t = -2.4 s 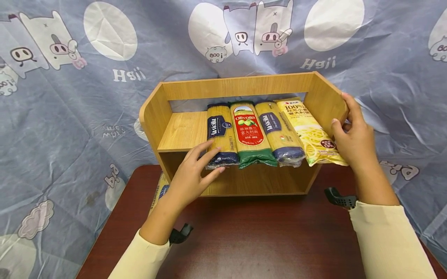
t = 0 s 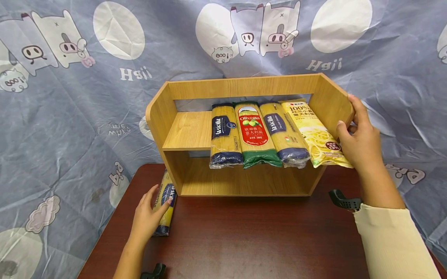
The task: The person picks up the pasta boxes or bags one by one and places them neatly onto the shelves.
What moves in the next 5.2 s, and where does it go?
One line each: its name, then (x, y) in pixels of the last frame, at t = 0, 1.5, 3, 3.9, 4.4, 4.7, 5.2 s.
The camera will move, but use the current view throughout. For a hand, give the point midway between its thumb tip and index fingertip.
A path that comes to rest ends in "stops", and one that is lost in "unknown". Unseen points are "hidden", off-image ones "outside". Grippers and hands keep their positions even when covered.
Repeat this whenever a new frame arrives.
yellow and blue La Sicilia spaghetti bag: (166, 203) (165, 203) (165, 201) (162, 195) (160, 190) (159, 188) (156, 181)
left hand: (168, 193) (166, 207) (172, 204) (166, 196) (164, 193) (162, 191) (160, 189)

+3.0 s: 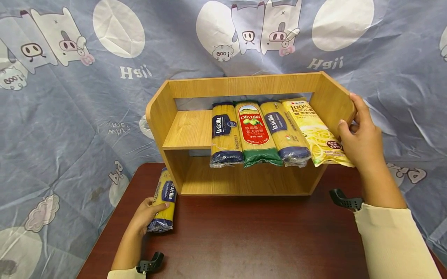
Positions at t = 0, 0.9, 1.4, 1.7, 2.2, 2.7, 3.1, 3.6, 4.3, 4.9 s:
yellow and blue La Sicilia spaghetti bag: (165, 200) (162, 194) (160, 189) (158, 186) (156, 180) (152, 174) (148, 171) (146, 168) (145, 166) (172, 169)
left hand: (172, 203) (166, 195) (164, 192) (162, 190) (160, 188) (157, 184) (154, 183) (153, 182) (154, 183) (176, 185)

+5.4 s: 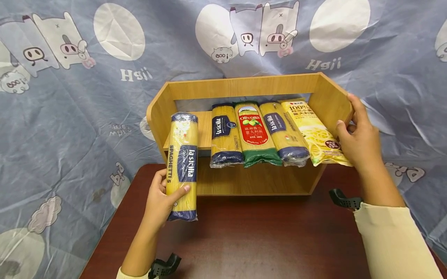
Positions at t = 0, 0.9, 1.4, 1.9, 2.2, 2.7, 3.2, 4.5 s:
yellow and blue La Sicilia spaghetti bag: (182, 166) (189, 157) (192, 150) (193, 145) (193, 147) (194, 146) (194, 146) (199, 135)
left hand: (187, 179) (193, 165) (197, 156) (197, 151) (192, 147) (194, 155) (196, 167) (202, 154)

